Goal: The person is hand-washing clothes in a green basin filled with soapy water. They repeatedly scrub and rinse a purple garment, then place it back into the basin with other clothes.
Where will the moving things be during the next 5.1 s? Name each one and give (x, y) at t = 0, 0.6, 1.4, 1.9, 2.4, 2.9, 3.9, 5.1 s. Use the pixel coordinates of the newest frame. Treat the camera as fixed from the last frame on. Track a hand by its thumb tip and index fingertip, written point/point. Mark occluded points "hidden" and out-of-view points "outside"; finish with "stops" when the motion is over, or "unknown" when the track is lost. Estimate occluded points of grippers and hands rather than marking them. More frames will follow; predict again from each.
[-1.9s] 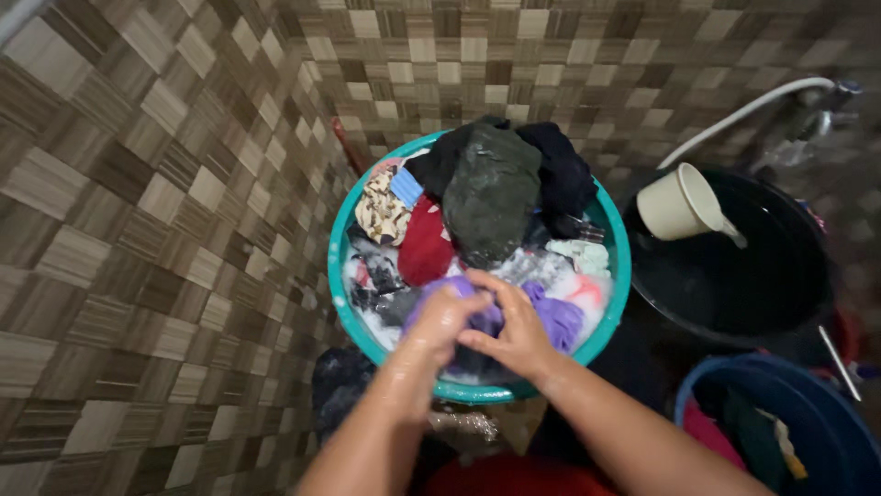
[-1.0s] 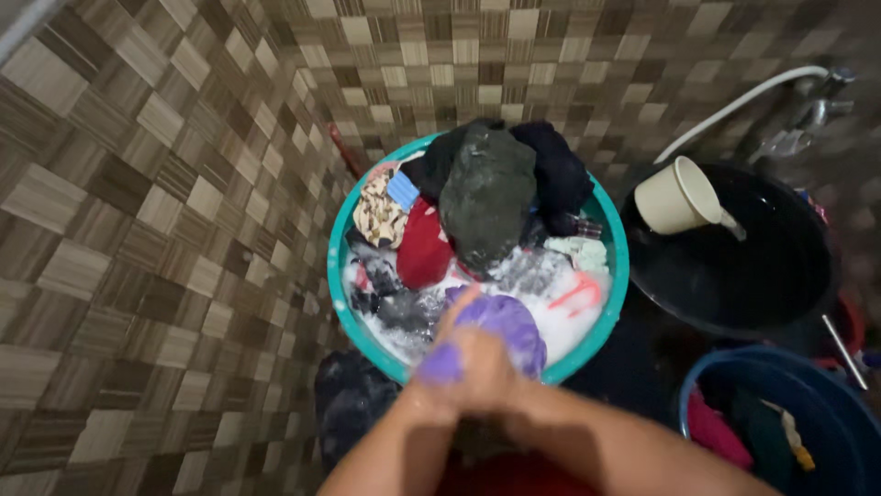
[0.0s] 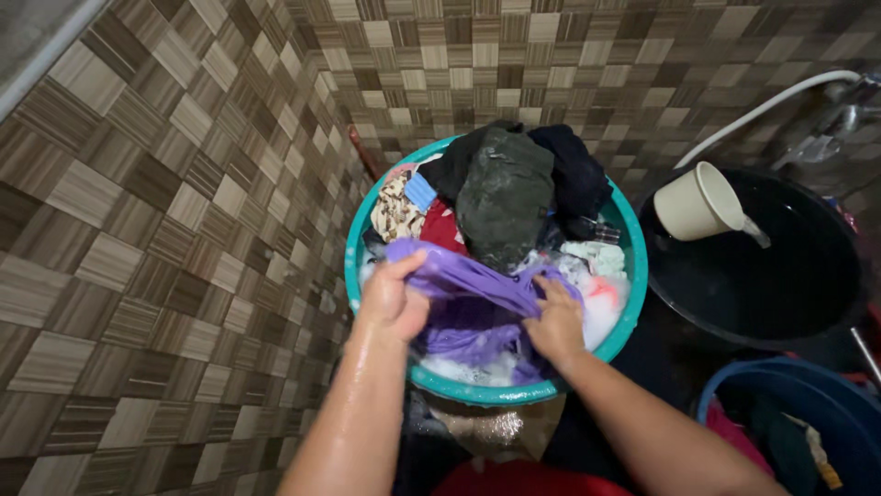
purple garment with black print: (475, 306) (486, 316) (458, 315) (480, 310) (493, 319) (447, 296) (498, 323) (485, 325)
left hand: (423, 254)/(431, 249) (483, 290)/(515, 300) (491, 332)/(493, 333) (469, 300)/(481, 299) (471, 287)/(482, 272) (414, 284)/(430, 261) (438, 282)/(489, 288) (478, 297)/(505, 307)
right hand: (511, 315)/(520, 283) (466, 321)/(473, 302) (485, 267)/(502, 234) (439, 358)/(442, 332) (417, 417)/(437, 390) (503, 327)/(509, 296) (553, 272)/(552, 268) (475, 280)/(482, 281)

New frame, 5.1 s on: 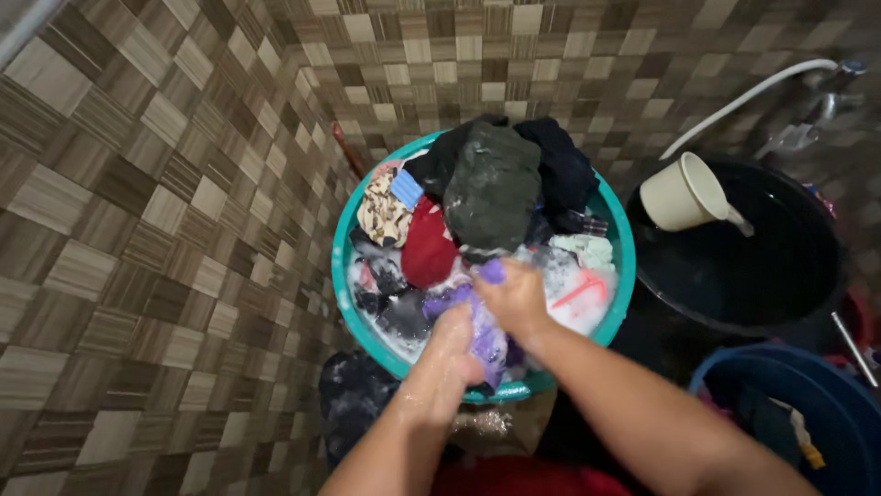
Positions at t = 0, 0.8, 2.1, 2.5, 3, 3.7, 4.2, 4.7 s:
purple garment with black print: (478, 321) (470, 310) (492, 306) (474, 307) (469, 314) (470, 309) (451, 291) (479, 327)
left hand: (470, 293)/(498, 302) (498, 327)/(500, 314) (405, 266)/(465, 261) (476, 296)/(476, 280) (484, 304)/(503, 304) (367, 281)/(427, 267) (399, 266)/(415, 250) (474, 300)/(499, 301)
right hand: (466, 276)/(473, 276) (509, 291)/(527, 267) (552, 265)/(556, 289) (485, 320)/(487, 282) (454, 315)/(458, 293) (545, 256)/(545, 268) (493, 319)/(496, 290) (468, 270)/(473, 274)

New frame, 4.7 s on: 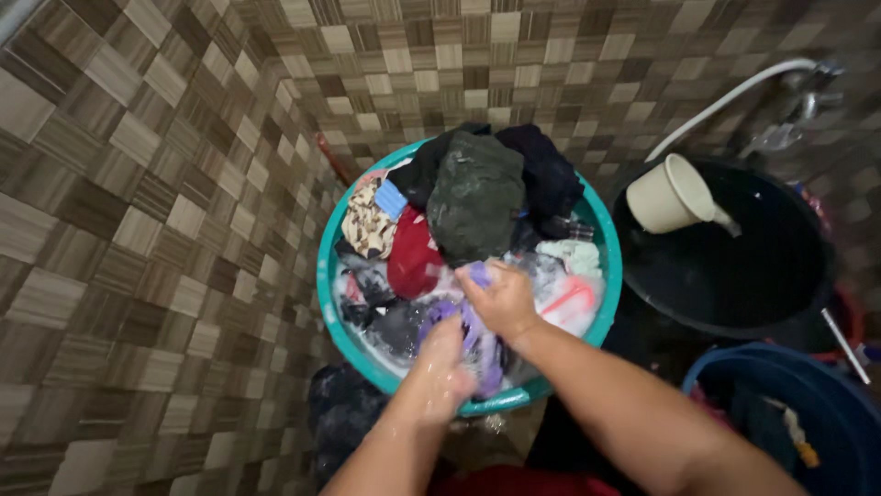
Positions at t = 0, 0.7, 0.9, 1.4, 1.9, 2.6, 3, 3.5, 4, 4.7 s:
purple garment with black print: (468, 332) (460, 308) (449, 312) (471, 319) (482, 315) (451, 316) (431, 331) (457, 310) (450, 323) (464, 309)
left hand: (463, 304)/(488, 304) (366, 284)/(392, 273) (494, 334)/(494, 319) (464, 304)/(476, 303) (481, 286)/(509, 298) (428, 288)/(436, 283) (434, 292)/(456, 293) (461, 279)/(472, 297) (443, 335)/(445, 311) (462, 320)/(458, 315)
right hand: (455, 275)/(460, 279) (554, 253)/(556, 268) (488, 283)/(499, 262) (430, 375)/(426, 353) (441, 344)/(442, 337) (439, 321)/(446, 272) (402, 379)/(398, 371) (432, 347)/(438, 329) (469, 335)/(469, 307) (483, 317)/(477, 303)

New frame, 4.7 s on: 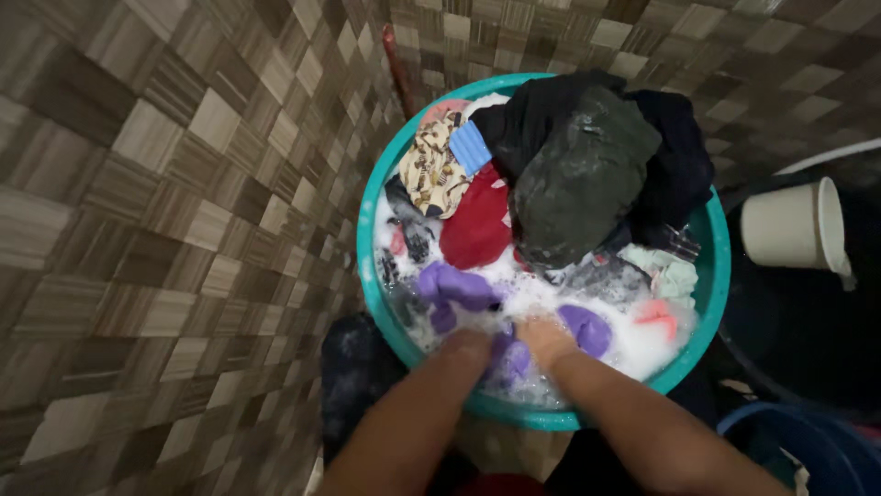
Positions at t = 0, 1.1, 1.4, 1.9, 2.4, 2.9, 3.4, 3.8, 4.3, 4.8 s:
purple garment with black print: (498, 320) (487, 342) (485, 333) (475, 347) (472, 353) (478, 340) (445, 365) (492, 341) (471, 344) (516, 323)
left hand: (495, 335)/(490, 325) (471, 342)/(458, 304) (484, 331)/(488, 325) (493, 324)/(517, 327) (464, 306)/(494, 317) (478, 308)/(515, 316) (396, 295)/(457, 295) (508, 284)/(550, 300) (499, 293)/(536, 307) (520, 296)/(556, 309)
right hand: (517, 334)/(513, 316) (508, 312)/(511, 313) (505, 308)/(500, 310) (452, 204)/(439, 176) (460, 229)/(449, 182) (486, 335)/(477, 330) (475, 341)/(455, 339) (533, 332)/(510, 326) (516, 321)/(515, 305) (556, 305)/(526, 295)

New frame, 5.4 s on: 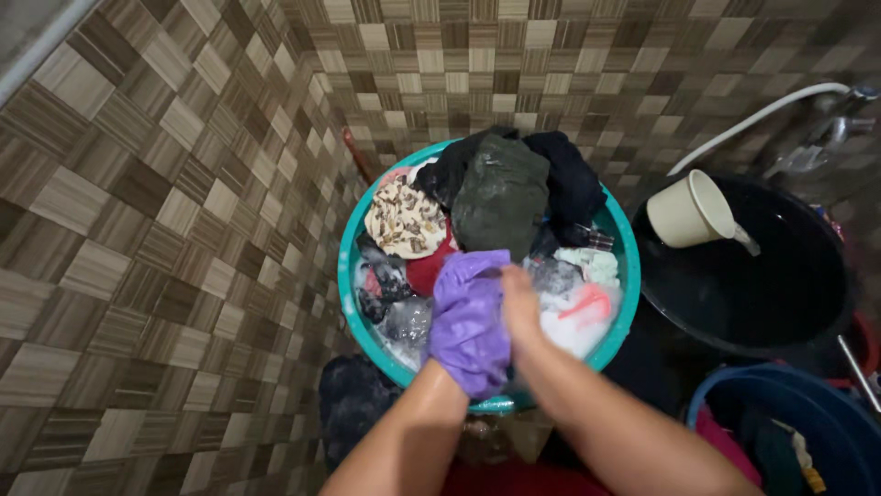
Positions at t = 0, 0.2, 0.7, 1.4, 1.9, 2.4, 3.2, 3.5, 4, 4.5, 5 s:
purple garment with black print: (471, 320) (467, 299) (470, 291) (488, 334) (469, 328) (480, 334) (484, 334) (502, 339) (452, 326) (449, 302) (480, 323)
blue laundry soap bar: hidden (455, 335) hidden hidden hidden (485, 157) (496, 167) stops
left hand: (478, 265)/(510, 271) (445, 259)/(477, 259) (454, 232)/(491, 228) (495, 302)/(526, 308) (467, 337)/(491, 331) (447, 327)/(464, 322) (458, 298)/(479, 305) (492, 308)/(509, 317) (361, 298)/(391, 285) (401, 253)/(424, 251) (484, 298)/(505, 303)
right hand: (496, 267)/(499, 260) (442, 338)/(450, 311) (484, 299)/(468, 301) (540, 284)/(534, 286) (530, 273)/(534, 271) (499, 208)/(490, 173) (412, 383)/(414, 354) (460, 298)/(477, 300) (530, 325)/(518, 301) (480, 335)/(479, 309) (474, 262)/(483, 272)

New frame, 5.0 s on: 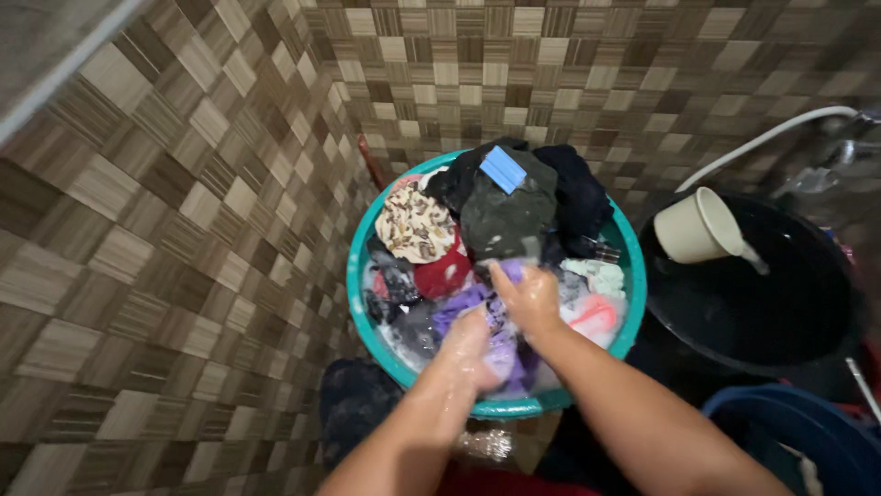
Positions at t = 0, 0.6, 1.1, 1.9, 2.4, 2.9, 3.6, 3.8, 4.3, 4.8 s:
purple garment with black print: (489, 327) (492, 335) (509, 317) (489, 341) (476, 299) (487, 310) (508, 326) (502, 325) (500, 333) (492, 318)
left hand: (494, 303)/(514, 308) (329, 312)/(412, 301) (461, 260)/(472, 260) (488, 302)/(517, 310) (395, 301)/(423, 285) (424, 265)/(446, 267) (488, 290)/(513, 299) (447, 282)/(481, 288) (469, 311)/(478, 301) (488, 306)/(506, 304)
right hand: (485, 266)/(494, 277) (613, 264)/(595, 269) (496, 325)/(510, 299) (437, 378)/(438, 362) (555, 235)/(554, 232) (505, 320)/(510, 297) (441, 367)/(454, 351) (553, 279)/(568, 301) (465, 316)/(478, 289) (459, 343)/(454, 330)

